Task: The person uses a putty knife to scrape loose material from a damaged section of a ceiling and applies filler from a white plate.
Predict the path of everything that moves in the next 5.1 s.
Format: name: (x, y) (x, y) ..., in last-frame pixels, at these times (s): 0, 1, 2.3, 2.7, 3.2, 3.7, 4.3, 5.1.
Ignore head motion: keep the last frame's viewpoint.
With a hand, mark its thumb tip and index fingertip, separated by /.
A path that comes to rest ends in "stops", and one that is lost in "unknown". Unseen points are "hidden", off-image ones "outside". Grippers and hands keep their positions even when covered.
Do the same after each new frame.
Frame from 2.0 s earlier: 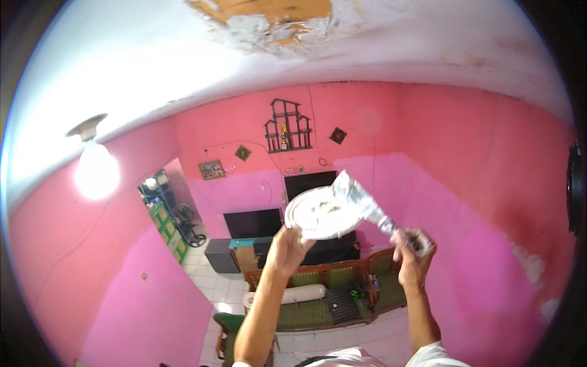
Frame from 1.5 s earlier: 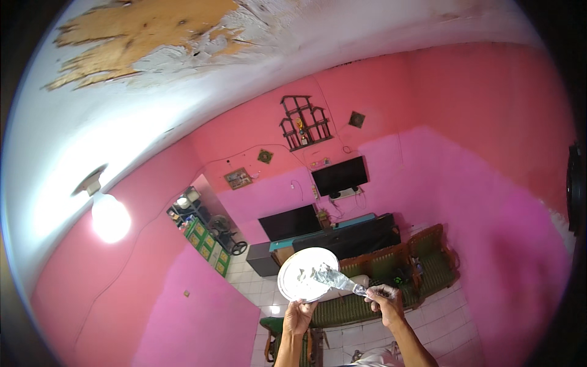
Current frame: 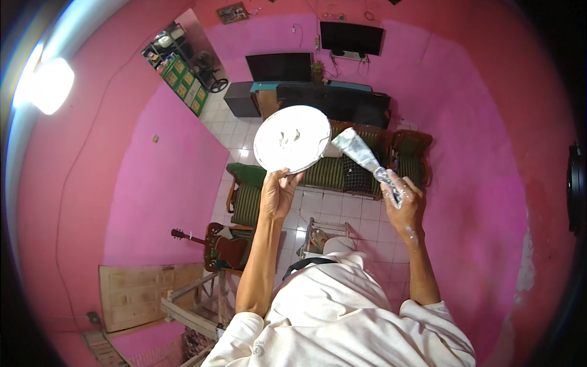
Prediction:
white plate of filler: (293, 140) (278, 140) (231, 169) (218, 178) (224, 174) (230, 183) stops
metal putty knife: (372, 165) (349, 155) outside hidden hidden hidden hidden hidden
left hand: (285, 170)/(284, 164) (274, 171)/(272, 160) (227, 205)/(223, 191) (219, 210)/(219, 195) (222, 207)/(219, 197) (229, 216)/(229, 202) (232, 213)/(228, 200) (237, 214)/(230, 199)
right hand: (386, 186)/(391, 172) (357, 178)/(352, 167) (405, 3)/(401, 10) unknown

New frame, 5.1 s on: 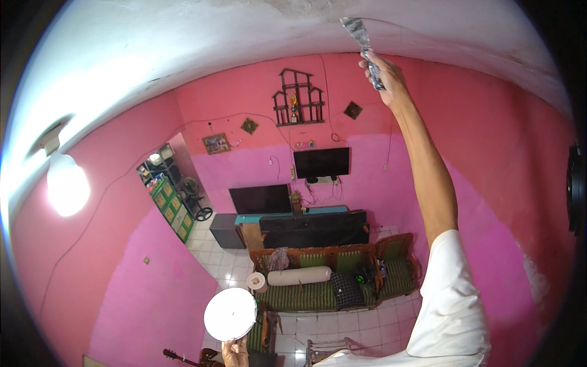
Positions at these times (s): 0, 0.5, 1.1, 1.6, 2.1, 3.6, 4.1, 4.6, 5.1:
white plate of filler: (230, 314) (231, 314) (231, 316) (235, 322) (241, 320) (259, 336) (263, 338) (263, 337) (272, 336)
metal putty knife: (367, 52) (342, 72) (338, 47) (350, 45) (364, 34) (469, 29) (422, 66) (506, 56) (406, 325)
left hand: (235, 340)/(227, 328) (234, 340)/(228, 329) (233, 342)/(226, 330) (235, 347)/(231, 334) (239, 347)/(235, 331) (258, 362)/(254, 345) (262, 365)/(257, 346) (262, 363)/(256, 345) (267, 363)/(264, 343)
right hand: (370, 53)/(363, 55) (343, 73)/(338, 75) (338, 48)/(333, 51) (356, 51)/(344, 55) (369, 38)/(357, 43) (503, 49)/(453, 52) (432, 80)/(412, 82) (530, 76)/(490, 73) (407, 347)/(395, 332)

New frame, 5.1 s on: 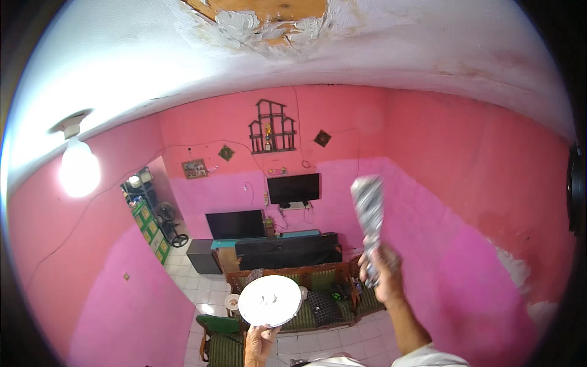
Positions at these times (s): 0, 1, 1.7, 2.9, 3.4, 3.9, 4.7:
white plate of filler: (270, 301) (269, 298) (275, 300) (318, 223) (320, 218) (309, 230) (273, 268)
metal putty knife: (371, 234) (306, 302) (322, 304) outside (426, 271) (278, 264) (415, 270)
left hand: (267, 326)/(262, 312) (275, 323)/(267, 310) (261, 320)/(267, 309) (233, 207)/(289, 201) (247, 201)/(291, 200) (235, 211)/(278, 209) (220, 269)/(244, 254)
right hand: (377, 249)/(365, 245) (321, 305)/(318, 299) (334, 324)/(337, 307) unknown

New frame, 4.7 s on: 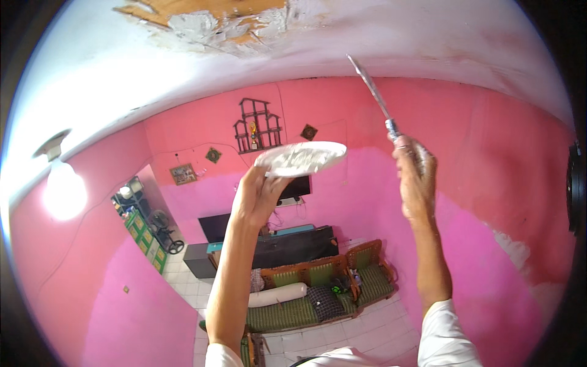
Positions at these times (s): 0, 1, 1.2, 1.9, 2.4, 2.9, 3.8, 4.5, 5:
white plate of filler: (301, 159) (257, 285) (259, 288) (247, 301) (236, 306) (241, 303) (252, 300) stops
metal putty knife: (387, 117) (324, 67) (331, 65) (309, 79) (264, 44) (286, 91) (321, 52) (314, 76) (317, 62)
left hand: (264, 163)/(277, 157) (231, 303)/(240, 294) (234, 307)/(242, 297) (226, 320)/(233, 310) (219, 328)/(221, 317) (223, 326)/(225, 314) (229, 320)/(236, 309) stops
right hand: (399, 139)/(393, 138) (327, 74)/(319, 70) (335, 70)/(326, 65) (311, 87)/(303, 77) (248, 47)/(267, 45) (286, 99)/(276, 88) (336, 51)/(316, 50) (323, 79)/(313, 81) (330, 63)/(314, 61)

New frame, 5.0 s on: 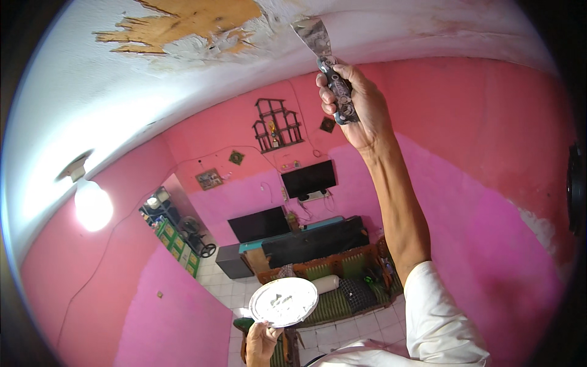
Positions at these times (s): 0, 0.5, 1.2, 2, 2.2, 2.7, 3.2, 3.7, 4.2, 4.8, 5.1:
metal putty knife: (327, 67) (320, 92) (345, 80) (322, 66) (330, 63) (322, 95) (341, 68) (375, 80) (327, 71) (372, 102) (309, 98)
right hand: (341, 67)/(325, 66) (333, 93)/(319, 96) (363, 89)/(340, 92) (337, 65)/(319, 63) (354, 64)/(328, 65) (336, 98)/(322, 96) (354, 67)/(338, 66) (399, 94)/(368, 88) (342, 70)/(330, 76) (389, 115)/(365, 97) (298, 120)/(312, 91)

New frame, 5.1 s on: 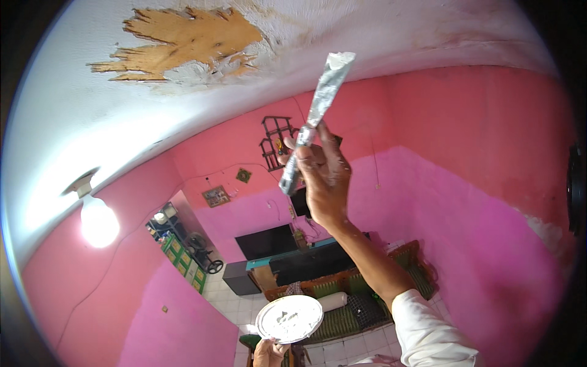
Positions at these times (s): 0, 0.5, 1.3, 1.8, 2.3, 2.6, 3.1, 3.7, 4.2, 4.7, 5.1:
white plate of filler: (290, 319) (288, 319) (282, 313) (281, 310) (281, 311) (279, 312) (278, 312) (281, 312) (279, 312) (285, 312) (289, 313)
metal putty knife: (311, 127) (274, 68) (343, 269) (355, 299) (349, 305) (343, 319) (337, 311) (330, 308) (338, 312) (326, 317) (328, 318)
left hand: (269, 337)/(276, 328) (270, 343)/(274, 330) (283, 337)/(278, 326) (288, 335)/(279, 323) (291, 335)/(280, 323) (293, 333)/(282, 323) (287, 334)/(281, 323) (287, 334)/(282, 323) (288, 335)/(281, 324) (287, 337)/(282, 324) (280, 334)/(282, 323)
right hand: (301, 149)/(314, 119) (252, 93)/(280, 66) (351, 281)/(348, 273) (362, 307)/(359, 299) (357, 313)/(354, 301) (348, 324)/(347, 318) (346, 318)/(340, 305) (342, 313)/(335, 300) (346, 315)/(343, 308) (338, 323)/(333, 316) (338, 330)/(336, 318)

